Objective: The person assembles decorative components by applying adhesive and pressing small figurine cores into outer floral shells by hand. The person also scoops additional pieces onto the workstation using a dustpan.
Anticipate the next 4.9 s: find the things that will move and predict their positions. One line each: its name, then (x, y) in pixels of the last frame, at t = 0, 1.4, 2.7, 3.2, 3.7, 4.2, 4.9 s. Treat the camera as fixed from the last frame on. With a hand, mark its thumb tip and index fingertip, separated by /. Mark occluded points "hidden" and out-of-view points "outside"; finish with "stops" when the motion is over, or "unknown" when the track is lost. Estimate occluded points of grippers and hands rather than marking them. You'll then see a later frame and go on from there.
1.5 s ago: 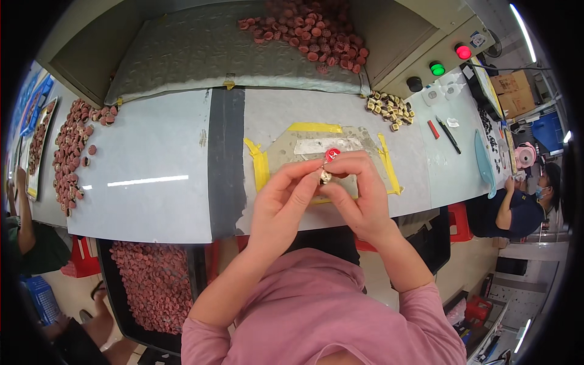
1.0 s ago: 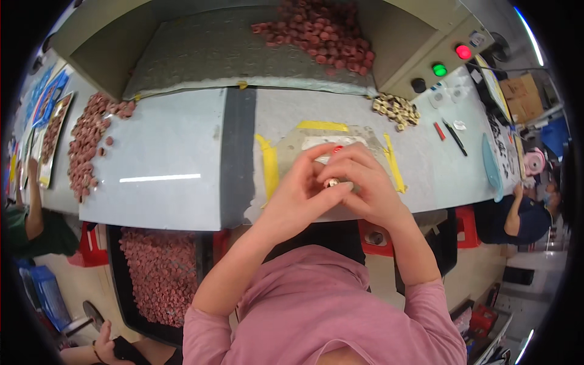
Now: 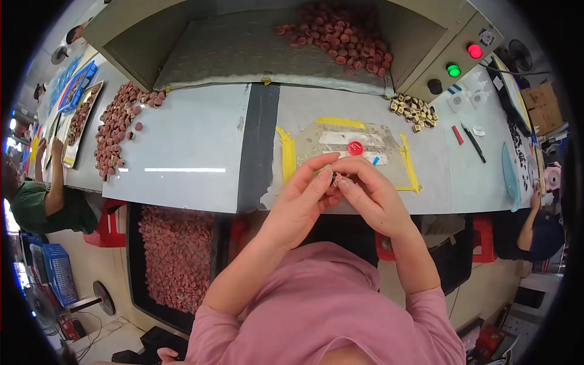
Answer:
left hand: (327, 169)/(338, 156) (328, 80)/(327, 68) (340, 77)/(337, 77) (282, 97)/(282, 91) (274, 163)/(272, 158) (268, 170)/(262, 156) (273, 172)/(264, 157)
right hand: (346, 185)/(336, 173) (414, 129)/(413, 118) (417, 148)/(416, 139) (421, 149)/(419, 141) (413, 156)/(415, 145) stops

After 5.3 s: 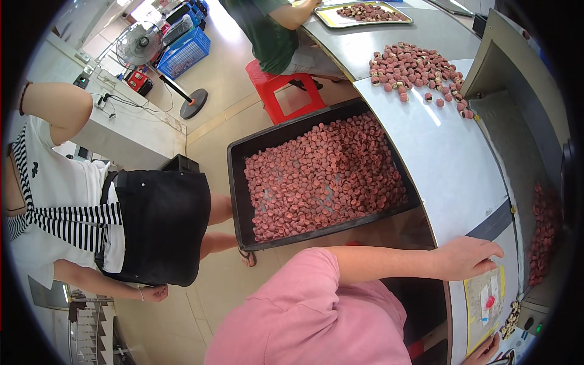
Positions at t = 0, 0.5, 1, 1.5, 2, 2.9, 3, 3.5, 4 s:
small gold figurine core: hidden hidden hidden hidden hidden (501, 329) (501, 314) (498, 301) (496, 302)
right hand: (489, 341)/(499, 339) (495, 346)/(501, 338) (482, 355)/(488, 349) outside/(486, 357) outside/(491, 361) (499, 338)/(503, 333) (500, 323)/(506, 318) (493, 313)/(501, 304) (493, 313)/(501, 302)

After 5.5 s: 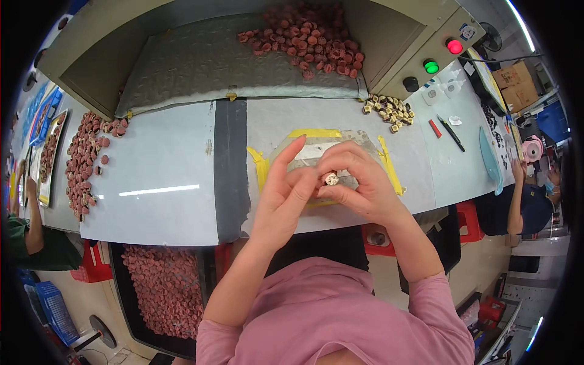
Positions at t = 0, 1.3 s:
pink floral shell: (327, 177) (196, 170)
small gold figurine core: (332, 180) (198, 169)
left hand: (313, 177)/(302, 142) (208, 174)/(199, 166)
right hand: (325, 192)/(322, 173) (390, 176)/(383, 157)

